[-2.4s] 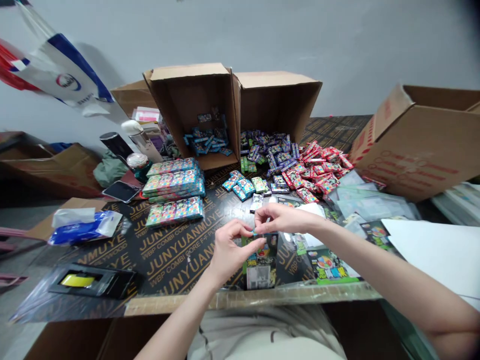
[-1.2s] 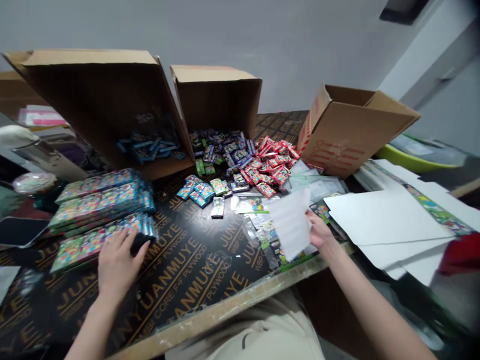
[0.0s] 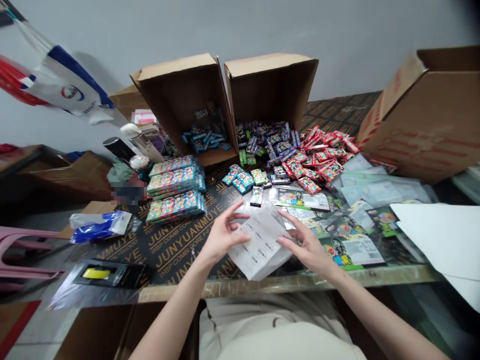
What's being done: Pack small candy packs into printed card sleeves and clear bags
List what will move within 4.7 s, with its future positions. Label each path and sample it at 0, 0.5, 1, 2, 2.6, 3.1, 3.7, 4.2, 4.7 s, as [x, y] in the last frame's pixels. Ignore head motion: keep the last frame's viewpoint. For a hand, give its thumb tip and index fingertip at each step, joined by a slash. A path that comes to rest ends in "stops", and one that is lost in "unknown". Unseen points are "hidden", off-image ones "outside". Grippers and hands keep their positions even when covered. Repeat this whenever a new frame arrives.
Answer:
white sticker sheet: [259, 241] [264, 224] [266, 235] [288, 235] [280, 223] [306, 228] [314, 231] stops
printed card sleeve in clear bag: [303, 199] [303, 199] [303, 199] [303, 199] [303, 199] [303, 199] [294, 197] [242, 205] [235, 255]
printed card sleeve in clear bag: [353, 252] [353, 252] [353, 252] [353, 252] [369, 229] [330, 242] [337, 249] stops
left hand: [249, 234]/[238, 203] [253, 233]/[252, 227] [252, 228]/[251, 229] [269, 222]/[263, 222] [273, 216]/[266, 216] [295, 226]/[295, 227] [268, 231]/[267, 226] [253, 223]/[235, 199] [245, 245]/[258, 228]
right hand: [284, 236]/[283, 209] [281, 229]/[272, 218] [283, 228]/[281, 230] [322, 220]/[318, 205] [367, 222]/[366, 223] [316, 222]/[315, 212] [295, 207]/[291, 200] [263, 211]/[252, 201] [251, 231]/[259, 223]

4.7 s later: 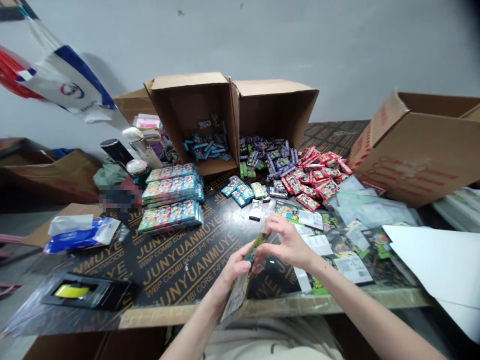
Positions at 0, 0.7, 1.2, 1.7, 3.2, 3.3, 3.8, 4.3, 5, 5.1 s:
printed card sleeve in clear bag: [245, 275] [241, 274] [260, 268] [237, 276] [261, 267] [263, 269] [265, 274] [265, 273] [218, 257] [221, 270]
left hand: [252, 263]/[263, 244] [251, 258]/[256, 251] [266, 297]/[269, 267] [238, 269]/[248, 272] [252, 244]/[254, 238] [255, 251]/[257, 242] [262, 255]/[265, 254] [261, 260]/[266, 261] [190, 250]/[185, 249] [189, 261]/[181, 259]
right hand: [257, 248]/[264, 240] [263, 238]/[267, 218] unknown

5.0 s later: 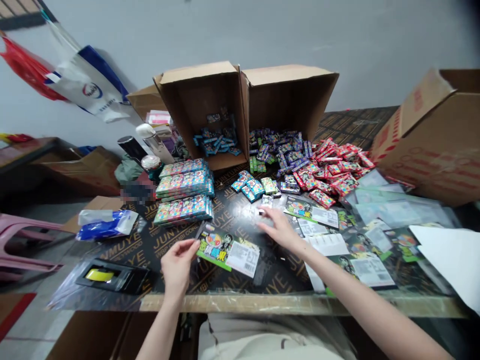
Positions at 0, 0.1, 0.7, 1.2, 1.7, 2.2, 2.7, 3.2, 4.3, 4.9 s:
printed card sleeve in clear bag: [229, 251] [232, 264] [225, 266] [231, 264] [234, 257] [238, 261] [238, 257] [237, 258] [237, 246] [228, 247]
blue candy packs: [253, 191] [253, 191] [247, 236] [278, 246] [272, 253] [277, 255] [276, 248] [276, 247] hidden hidden
purple candy pack: [266, 204] [266, 204] [266, 204] [266, 204] [266, 204] [266, 204] [266, 204] [266, 204] [267, 206] [264, 234]
left hand: [202, 244]/[197, 242] [201, 254]/[193, 251] [243, 230]/[248, 235] [239, 281]/[251, 244] [244, 273]/[245, 233] [246, 279]/[246, 232] [254, 278]/[260, 238] [261, 270]/[267, 244] [259, 260]/[253, 221] [249, 256]/[242, 218]
right hand: [259, 224]/[257, 209] [254, 208]/[256, 189] [255, 239]/[251, 229] [279, 264]/[276, 231] [276, 276]/[269, 240] [284, 275]/[270, 238] [279, 267]/[271, 236] [278, 264]/[276, 237] [267, 224]/[269, 201] [266, 248]/[259, 217]

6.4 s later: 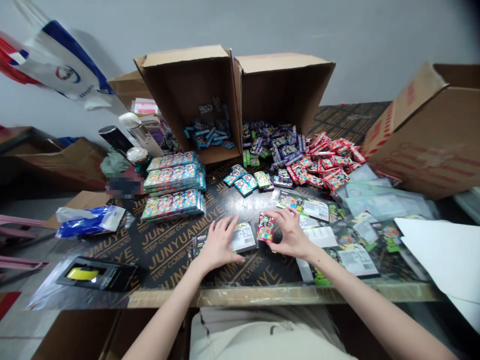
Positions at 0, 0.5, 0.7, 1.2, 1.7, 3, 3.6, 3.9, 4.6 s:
printed card sleeve in clear bag: [225, 242] [228, 239] [228, 241] [229, 246] [229, 244] [271, 256] [273, 254] [270, 254] [270, 259]
green candy pack: [263, 180] [263, 180] [263, 180] [242, 217] [269, 226] hidden hidden hidden hidden
left hand: [247, 254]/[242, 218] [239, 254]/[232, 214] [240, 255]/[234, 215] [239, 215]/[245, 217] [242, 260]/[238, 220] [263, 223]/[260, 221] [264, 230]/[266, 232] [260, 228]/[272, 225] [258, 230]/[259, 234]
right hand: [269, 243]/[263, 218] [263, 249]/[261, 213] [257, 213]/[257, 192] [252, 217]/[250, 210] [270, 243]/[265, 217] [283, 219]/[278, 220] [295, 220]/[288, 215] [293, 233]/[293, 235] [264, 223]/[269, 227]

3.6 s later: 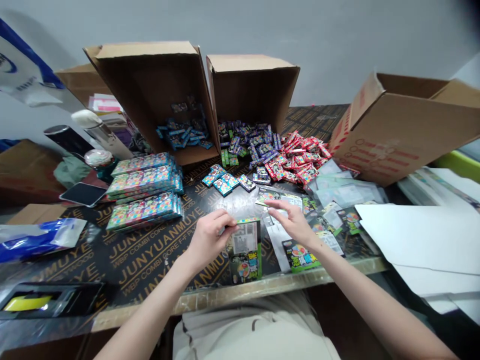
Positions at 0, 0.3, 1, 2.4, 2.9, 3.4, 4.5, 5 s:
printed card sleeve in clear bag: [245, 250] [243, 250] [239, 256] [221, 238] [233, 259] [232, 257] [135, 208] [130, 207]
printed card sleeve in clear bag: [279, 200] [279, 200] [279, 200] [279, 200] [279, 200] [279, 200] [272, 200] [269, 200]
left hand: [238, 228]/[241, 229] [234, 226]/[246, 222] [232, 228]/[233, 233] [228, 223]/[229, 208] [239, 233]/[241, 228] [234, 234]/[236, 234] [161, 216]/[164, 203] [220, 232]/[219, 217]
right hand: [269, 215]/[263, 211] [270, 228]/[271, 230] [236, 221]/[242, 224] [274, 220]/[273, 216] [249, 226]/[247, 216] [240, 220]/[245, 223] [280, 210]/[269, 195] [273, 208]/[260, 193]

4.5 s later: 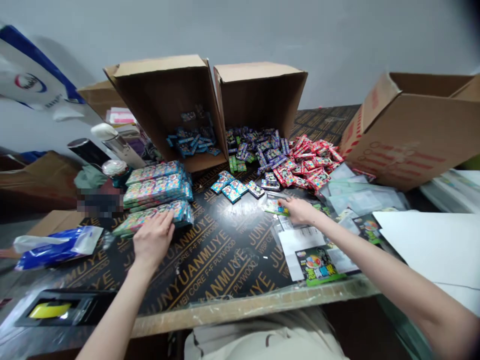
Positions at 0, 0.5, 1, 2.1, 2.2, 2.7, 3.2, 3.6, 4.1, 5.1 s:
printed card sleeve in clear bag: [283, 207] [280, 207] [238, 256] [242, 277] [238, 271] [254, 252] [251, 268] [255, 274] [260, 275] [217, 266]
left hand: [173, 225]/[176, 211] [231, 242]/[230, 225] unknown
right hand: [291, 217]/[280, 202] [284, 215]/[270, 200] [252, 238]/[241, 225] [246, 240]/[244, 241] [244, 250]/[240, 245] [257, 230]/[256, 222] [263, 230]/[258, 231] [271, 255]/[263, 247] [277, 258]/[269, 257] [232, 199]/[229, 193]

